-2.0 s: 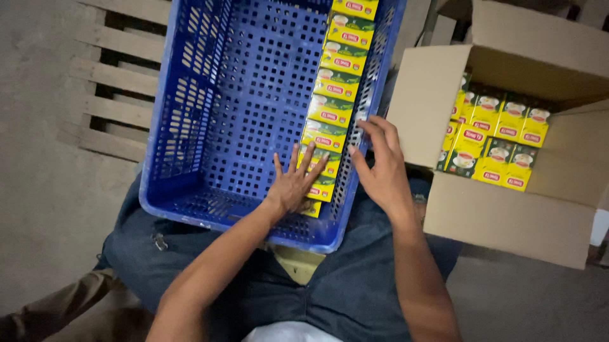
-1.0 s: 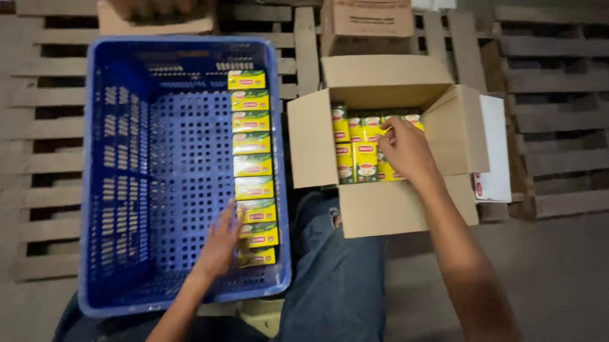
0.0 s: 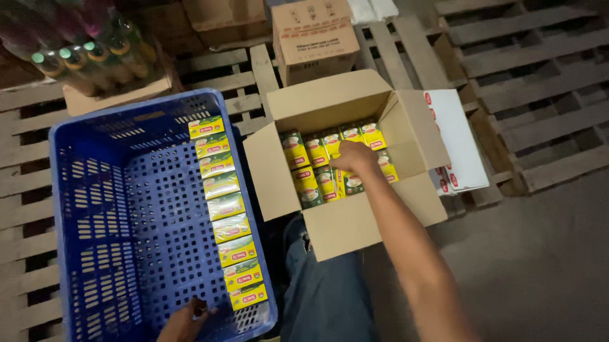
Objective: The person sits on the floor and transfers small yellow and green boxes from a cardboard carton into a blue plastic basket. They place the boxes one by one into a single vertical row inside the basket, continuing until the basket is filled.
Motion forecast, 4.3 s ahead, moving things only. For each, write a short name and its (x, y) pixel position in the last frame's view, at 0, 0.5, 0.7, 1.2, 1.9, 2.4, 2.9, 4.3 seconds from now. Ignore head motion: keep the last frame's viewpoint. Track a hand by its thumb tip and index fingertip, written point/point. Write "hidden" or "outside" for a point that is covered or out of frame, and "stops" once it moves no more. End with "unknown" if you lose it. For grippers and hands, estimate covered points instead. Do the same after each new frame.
yellow and green tea box: (352, 177) (253, 165) (213, 220) (199, 280) (211, 309) (232, 305) (256, 298) (254, 298)
left hand: (216, 309)/(205, 309) (191, 295)/(187, 282) (174, 290)/(177, 275) (182, 284)/(176, 265) (202, 305)/(196, 304) (219, 306)/(211, 305) (247, 298)/(240, 304) (236, 274)/(224, 260)
right hand: (333, 163)/(342, 154) (266, 159)/(267, 141) (224, 214)/(221, 193) (203, 277)/(205, 258) (220, 231)/(218, 220) (217, 237)/(215, 225) (217, 239)/(213, 228) (222, 239)/(219, 226)

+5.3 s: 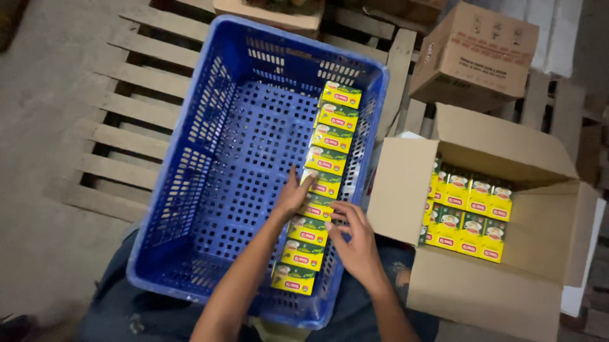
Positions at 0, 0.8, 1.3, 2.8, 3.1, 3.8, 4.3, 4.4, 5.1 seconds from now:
yellow and green tea box: (435, 179) (435, 179) (435, 179) (435, 179) (429, 179) (440, 176) (480, 175) (499, 181) (311, 200)
left hand: (322, 174)/(297, 167) (352, 140)/(348, 112) (351, 124)/(344, 97) (361, 251)/(349, 215) (361, 251)/(355, 219) (357, 248)/(351, 218) (358, 249)/(351, 220) (358, 250)/(351, 221) (285, 203)/(280, 183)
right hand: (329, 223)/(330, 206) (342, 229)/(341, 209) (344, 231)/(336, 215) (469, 189)/(473, 180) (428, 165)/(435, 168) (431, 174)/(448, 170) (464, 182)/(488, 169) (481, 184)/(512, 174) (319, 205)/(330, 178)

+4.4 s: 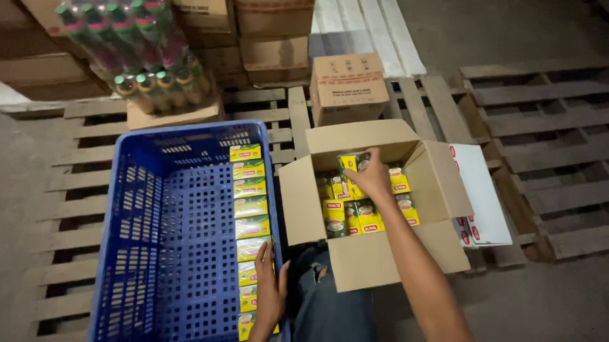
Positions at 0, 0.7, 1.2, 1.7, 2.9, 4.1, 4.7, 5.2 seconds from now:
yellow and green tea box: (354, 163) (230, 239) (228, 226) (229, 151) (240, 143) (245, 147) stops
yellow and green tea box: (334, 218) (334, 218) (334, 218) (334, 218) (334, 218) (334, 218) (339, 219) (345, 222)
left hand: (286, 265)/(270, 243) (209, 252)/(205, 239) (221, 229)/(216, 218) (220, 149)/(219, 150) (218, 143)/(238, 153) (251, 212)/(252, 183) (229, 334)/(224, 309) (227, 332)/(221, 308)
right hand: (346, 171)/(367, 156) (233, 240)/(239, 216) (233, 224)/(249, 202) (246, 218)/(247, 191) (245, 230)/(242, 201) (280, 220)/(272, 213) (326, 200)/(348, 197) (331, 210)/(353, 190)

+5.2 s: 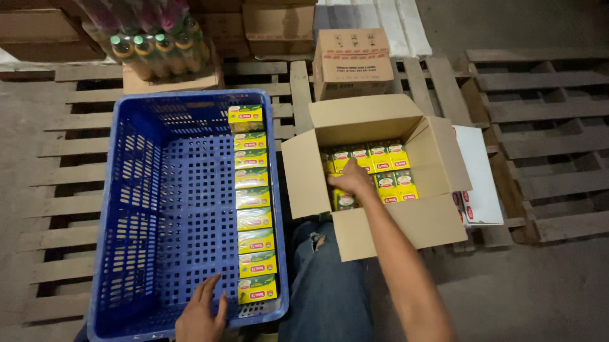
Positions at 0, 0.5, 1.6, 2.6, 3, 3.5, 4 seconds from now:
yellow and green tea box: (344, 195) (322, 140) (225, 202) (246, 136) (246, 132) (252, 135) (252, 135)
left hand: (226, 294)/(219, 273) (223, 293)/(218, 271) (215, 201)/(217, 201) (231, 130)/(226, 126) (250, 135)/(224, 112) (234, 158)/(243, 120) (239, 145)/(243, 120)
right hand: (330, 182)/(352, 164) (332, 140)/(337, 126) (231, 195)/(239, 180) (262, 175)/(263, 163) (261, 176)/(262, 163) (262, 177)/(264, 165) (261, 180)/(263, 169)

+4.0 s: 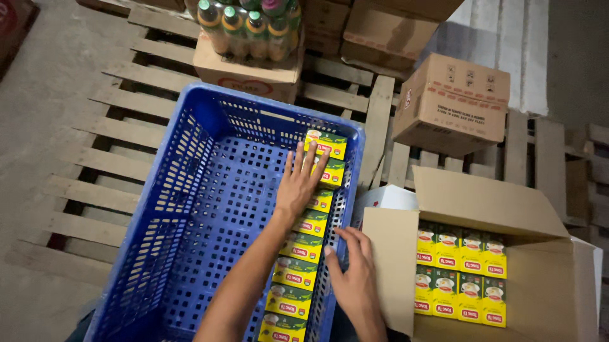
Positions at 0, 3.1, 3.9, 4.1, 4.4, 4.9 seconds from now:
yellow and green tea box: (469, 297) (478, 301) (496, 275) (494, 258) (428, 258) (288, 283)
right hand: (331, 249)/(336, 231) (463, 275)/(476, 273) (513, 265)/(526, 266) (523, 271)/(531, 248) (445, 280)/(461, 250) (308, 294)/(311, 256)

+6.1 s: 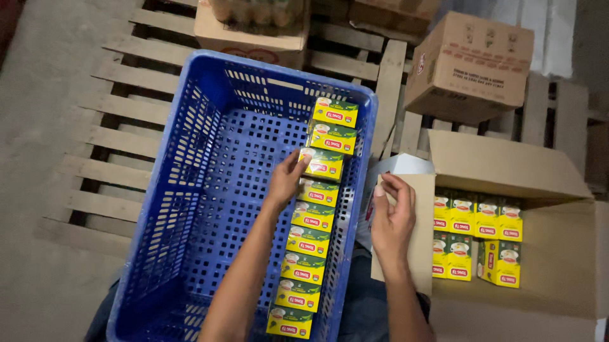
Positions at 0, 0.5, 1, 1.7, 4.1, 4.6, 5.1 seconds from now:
yellow and green tea box: (459, 258) (459, 258) (459, 258) (459, 258) (467, 261) (486, 260) (506, 230)
left hand: (319, 160)/(308, 153) (324, 158)/(313, 148) (320, 182)/(327, 143) (314, 169)/(330, 143) unknown
right hand: (381, 189)/(385, 178) (374, 189)/(381, 177) (372, 190)/(381, 177) (360, 194)/(370, 180) (454, 234)/(477, 216) (483, 229)/(497, 220) (525, 242)/(538, 193)

